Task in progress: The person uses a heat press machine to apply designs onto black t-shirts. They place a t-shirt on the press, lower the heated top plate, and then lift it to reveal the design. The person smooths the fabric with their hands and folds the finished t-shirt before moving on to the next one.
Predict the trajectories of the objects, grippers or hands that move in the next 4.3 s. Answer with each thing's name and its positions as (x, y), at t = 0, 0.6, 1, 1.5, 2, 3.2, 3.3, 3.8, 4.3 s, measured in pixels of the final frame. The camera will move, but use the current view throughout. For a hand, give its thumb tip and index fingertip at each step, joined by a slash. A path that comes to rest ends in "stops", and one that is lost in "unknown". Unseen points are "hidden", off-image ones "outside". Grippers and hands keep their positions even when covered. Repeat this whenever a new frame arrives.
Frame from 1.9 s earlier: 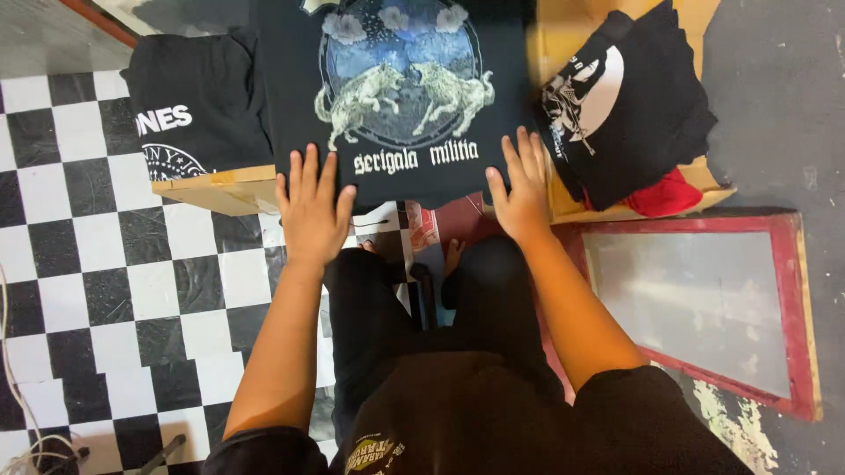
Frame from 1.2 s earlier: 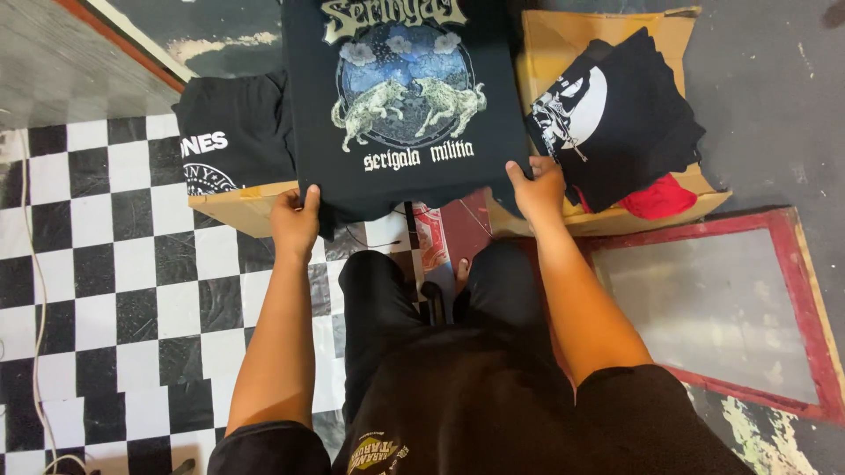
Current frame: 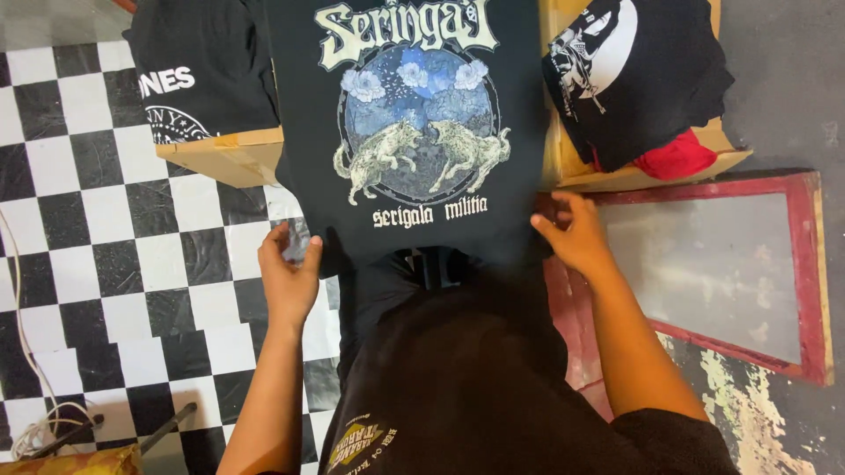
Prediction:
left hand: (317, 240)/(288, 228) (413, 180)/(383, 122) (412, 192)/(385, 127) (412, 192)/(386, 125) (415, 190)/(386, 125) (412, 210)/(388, 128) (410, 211)/(386, 129) (405, 170)/(389, 129) (383, 184)/(367, 143)
right hand: (535, 220)/(557, 195) (426, 183)/(444, 127) (435, 189)/(447, 132) (438, 192)/(432, 155) (438, 192)/(436, 142) (447, 188)/(441, 140) (450, 189)/(442, 142) (435, 181)/(441, 143) (436, 188)/(443, 144)

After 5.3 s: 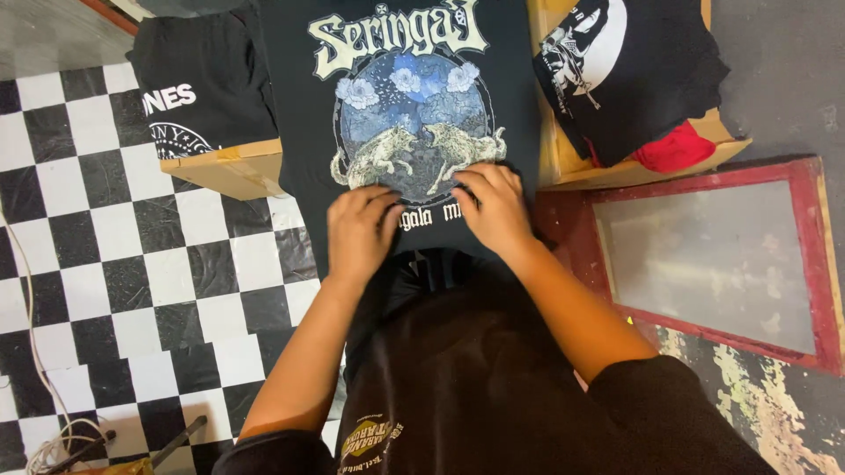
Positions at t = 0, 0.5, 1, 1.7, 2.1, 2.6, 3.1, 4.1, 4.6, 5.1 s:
left hand: (397, 207)/(392, 193) (421, 190)/(419, 183) (417, 189)/(414, 182) (412, 213)/(393, 172) (418, 168)/(411, 153) (416, 173)/(408, 159) (414, 178)/(374, 124) (391, 137)/(363, 90) (374, 136)/(366, 96) (398, 150)/(363, 95)
right hand: (457, 191)/(459, 175) (432, 193)/(433, 187) (442, 181)/(445, 176) (430, 196)/(435, 151) (441, 165)/(446, 153) (444, 162)/(448, 158) (436, 179)/(441, 137) (437, 152)/(450, 105) (382, 199)/(389, 145) (435, 170)/(451, 123)

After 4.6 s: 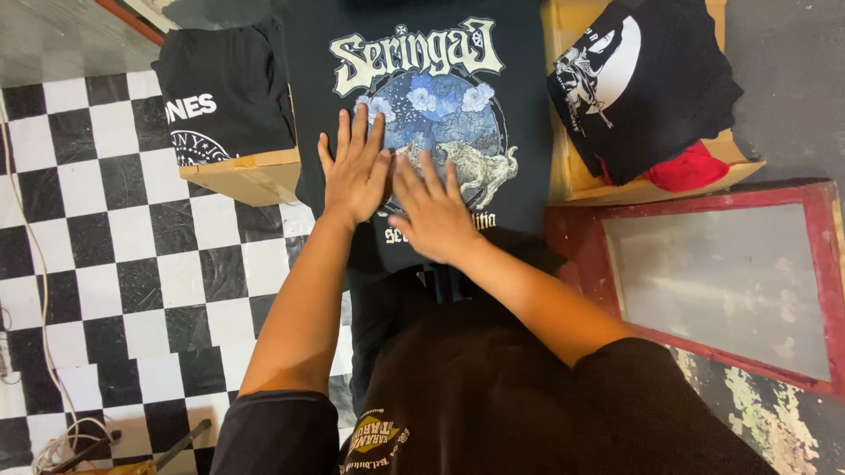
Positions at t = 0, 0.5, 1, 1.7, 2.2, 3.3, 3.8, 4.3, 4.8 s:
left hand: (385, 152)/(379, 113) (409, 166)/(376, 113) (419, 185)/(379, 115) (420, 194)/(380, 115) (421, 197)/(386, 117) (416, 210)/(380, 117) (348, 157)/(330, 125) (386, 177)/(367, 142) (361, 167)/(345, 139)
right hand: (391, 212)/(400, 161) (443, 185)/(460, 140) (426, 180)/(430, 137) (443, 150)/(452, 108) (427, 157)/(423, 125) (423, 203)/(418, 164) (426, 213)/(422, 172) stops

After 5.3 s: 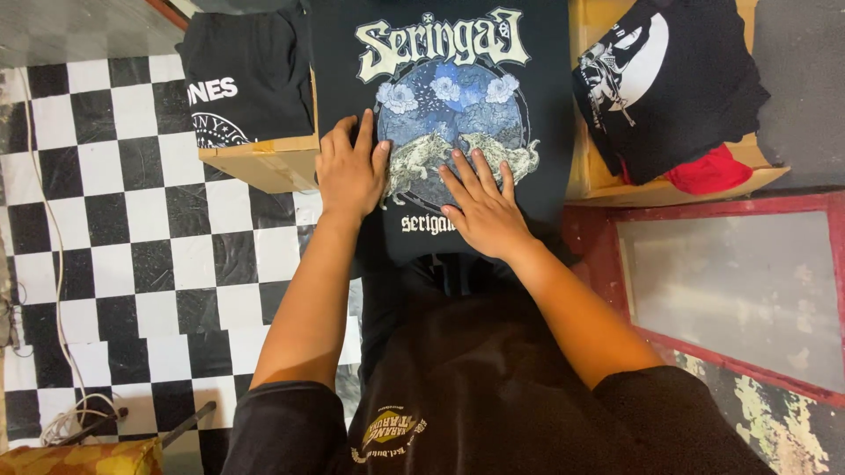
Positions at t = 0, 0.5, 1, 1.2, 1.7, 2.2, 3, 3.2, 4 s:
left hand: (386, 145)/(367, 112) (424, 148)/(405, 106) (424, 146)/(406, 105) (426, 145)/(408, 103) (412, 179)/(402, 140) (322, 165)/(319, 162) (309, 162)/(309, 164) (302, 161)/(294, 152) (285, 175)/(275, 160)
right hand: (446, 209)/(443, 167) (446, 210)/(441, 168) (468, 157)/(487, 111) (469, 163)/(487, 117) (477, 224)/(467, 191) (557, 146)/(571, 140) (590, 128)/(586, 141) (570, 145)/(575, 144) (607, 141)/(631, 115)

